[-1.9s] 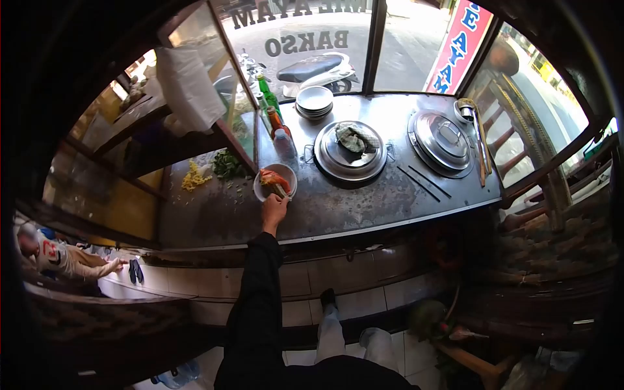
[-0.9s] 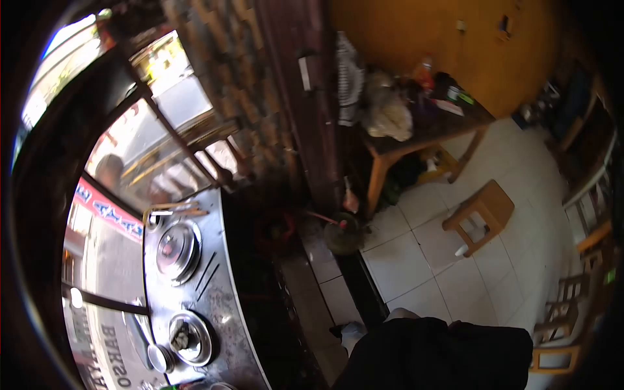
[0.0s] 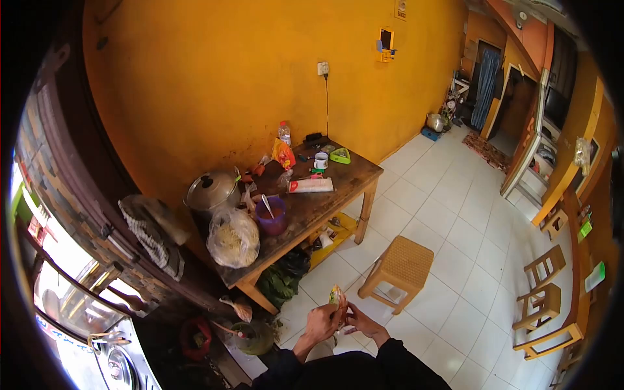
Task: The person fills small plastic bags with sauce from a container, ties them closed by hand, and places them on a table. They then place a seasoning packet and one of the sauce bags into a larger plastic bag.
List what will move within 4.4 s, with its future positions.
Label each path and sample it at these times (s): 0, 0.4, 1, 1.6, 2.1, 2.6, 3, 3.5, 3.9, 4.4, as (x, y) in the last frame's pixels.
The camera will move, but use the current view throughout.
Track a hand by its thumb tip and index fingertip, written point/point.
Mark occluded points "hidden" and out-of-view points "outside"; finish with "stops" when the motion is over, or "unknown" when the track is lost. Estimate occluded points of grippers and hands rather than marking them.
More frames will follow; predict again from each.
orange sauce pouch with yellow label: (337, 300) (316, 208) (292, 196) (295, 203) (294, 204) (295, 205) (295, 202) (293, 203) (298, 201) (291, 206)
tan plastic stool: (400, 271) (400, 271) (400, 271) (400, 271) (400, 271) (400, 271) (400, 271) (400, 271) (355, 289) (345, 294)
left hand: (341, 311)/(335, 314) (316, 217)/(315, 221) (310, 205)/(305, 204) (346, 264)/(355, 270) (349, 245)/(357, 249) (354, 259)/(359, 255) (357, 276)/(362, 276) (366, 272)/(373, 272) (341, 281)/(348, 286) (336, 295)/(339, 299)
right hand: (340, 319)/(339, 306) (314, 232)/(324, 207) (299, 209)/(293, 193) (299, 212)/(293, 198) (297, 213)/(293, 199) (298, 214)/(294, 197) (297, 215)/(291, 199) (295, 217)/(288, 203) (301, 212)/(297, 198) (298, 216)/(291, 203)

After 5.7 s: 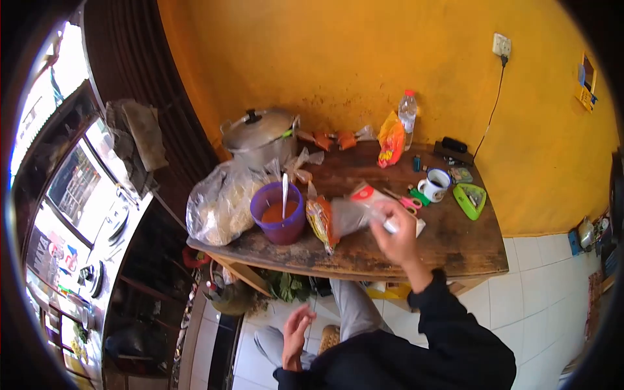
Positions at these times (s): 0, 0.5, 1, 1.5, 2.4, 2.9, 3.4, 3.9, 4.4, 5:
orange sauce pouch with yellow label: (322, 220) (322, 220) (317, 224) (299, 247) (299, 244) (322, 217) stops
small clear plastic sauce bag: (356, 214) (285, 286) (267, 269) (262, 260) (277, 250) (246, 283) (255, 292) (265, 302) (272, 302) (281, 315)
left hand: (308, 318)/(307, 305) (286, 280)/(290, 263) (268, 264)/(269, 248) (266, 253)/(270, 237) (280, 243)/(283, 234) (249, 277)/(251, 267) (290, 288)/(295, 272) (254, 300)/(257, 287) (254, 311)/(259, 299) (269, 316)/(277, 310)
right hand: (371, 219)/(375, 210) (330, 254)/(338, 227) (318, 237)/(318, 209) (304, 257)/(298, 232) (303, 253)/(298, 233) (323, 214)/(323, 193) (298, 280)/(293, 275) (319, 296)/(318, 295) (275, 295)/(275, 297) (273, 282)/(269, 277)

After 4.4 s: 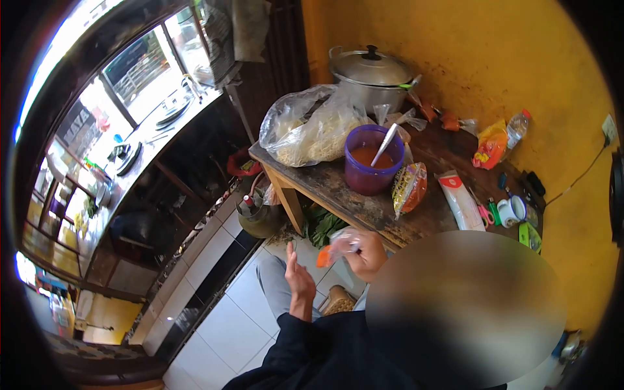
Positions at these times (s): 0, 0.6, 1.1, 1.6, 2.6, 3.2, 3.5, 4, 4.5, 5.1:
small clear plastic sauce bag: (333, 252) (327, 268) (314, 260) (337, 277) (380, 210) (442, 190) (461, 192) (469, 172) (476, 159) (464, 125)
left hand: (297, 250)/(305, 237) (313, 262)/(325, 259) (305, 257)/(315, 255) (332, 283)/(330, 284) (370, 220)/(369, 212) (450, 168)/(449, 167) (468, 177)/(465, 176) (476, 168)/(472, 170) (479, 154)/(481, 159) (454, 225)/(458, 192)
right hand: (338, 245)/(335, 247) (340, 229)/(338, 222) (328, 264)/(326, 253) (350, 272)/(355, 271) (377, 215)/(379, 200) (458, 163)/(456, 176) (469, 159)/(467, 176) (482, 143)/(481, 156) (495, 151)/(486, 147) (461, 139)/(469, 133)

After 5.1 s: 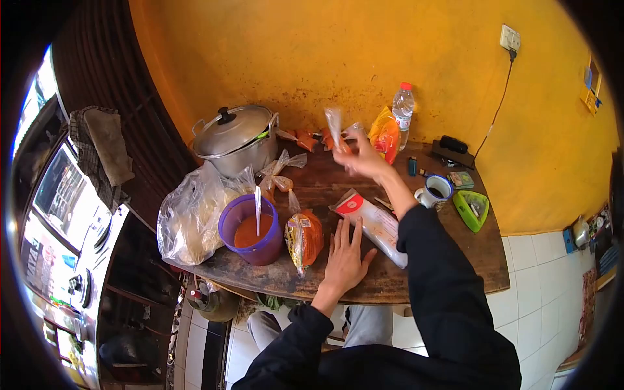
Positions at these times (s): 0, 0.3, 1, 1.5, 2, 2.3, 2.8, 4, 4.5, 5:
small clear plastic sauce bag: (339, 139) (319, 144) stops
small clear plastic sauce bag: hidden hidden hidden (369, 215) (365, 216) (365, 217) (356, 238) (358, 215) (365, 211) (363, 205)
left hand: (369, 248)/(356, 216) (366, 249)/(356, 219) (366, 249)/(354, 221) (366, 251)/(354, 224) (359, 220)/(351, 200) (350, 220)/(347, 219) (345, 236)/(341, 237) (363, 221)/(358, 207) (366, 218)/(357, 198) (370, 223)/(358, 218)
right hand: (339, 158)/(349, 144) (364, 173)/(368, 180) (366, 214)/(371, 219) (372, 206)/(372, 202) (374, 208)/(372, 206) (370, 219)/(372, 205) (360, 227)/(364, 224) (364, 211)/(368, 210) (370, 210)/(368, 209) (373, 207)/(377, 195)

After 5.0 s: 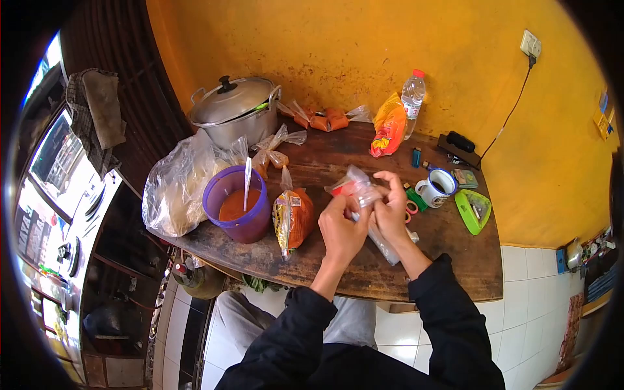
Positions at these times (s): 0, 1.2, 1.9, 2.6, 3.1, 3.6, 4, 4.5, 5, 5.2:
orange sauce pouch with yellow label: (293, 219) (292, 229) (291, 235) (290, 233) (301, 230) (288, 206) stops
small clear plastic sauce bag: (360, 189) (232, 248) (257, 244) (261, 238) (211, 258) (258, 257) (274, 247) (268, 240) (341, 242) (322, 225)
left hand: (365, 210)/(353, 203) (223, 238)/(243, 217) (277, 241)/(275, 217) (281, 230)/(279, 214) (212, 250)/(221, 234) (251, 251)/(265, 232) (276, 243)/(287, 226) (249, 242)/(255, 222) (299, 233)/(311, 242) (312, 225)/(329, 227)
right hand: (371, 193)/(376, 180) (288, 239)/(291, 202) (287, 246)/(292, 215) (296, 241)/(301, 221) (302, 232)/(304, 211) (301, 208)/(300, 184) (285, 250)/(288, 243) (321, 202)/(310, 180) (323, 227)/(320, 226) (316, 210)/(323, 212)

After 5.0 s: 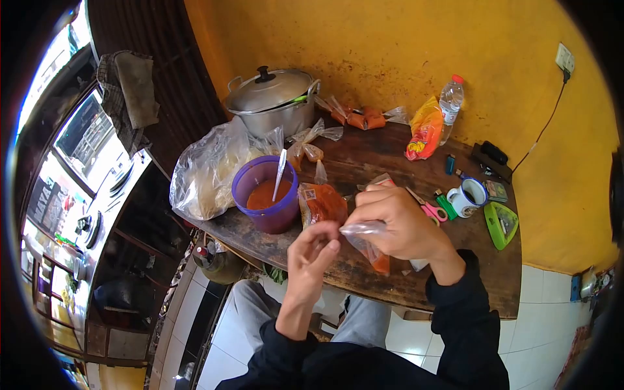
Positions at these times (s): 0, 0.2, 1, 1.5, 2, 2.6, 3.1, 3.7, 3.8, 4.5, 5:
small clear plastic sauce bag: (370, 246) (351, 226) (299, 235) (322, 221) (337, 239) (351, 269) (342, 206) (345, 221) (342, 223) (335, 221) (355, 228)
left hand: (328, 231)/(339, 242) (342, 224)/(359, 229) (272, 216)/(294, 214) (300, 216)/(315, 224) (330, 246)/(334, 252) (350, 271)/(350, 265) (322, 207)/(323, 203) (351, 219)/(343, 216) (350, 222)/(344, 218) (343, 214)/(339, 210) (344, 205)/(340, 208)
right hand: (354, 228)/(350, 227) (347, 209)/(355, 213) (342, 246)/(311, 221) (329, 218)/(332, 235) (332, 245)/(335, 237) (354, 235)/(367, 225) (333, 234)/(344, 233) (345, 213)/(352, 215) (347, 213)/(355, 212) (338, 212)/(355, 209) (352, 194)/(364, 198)

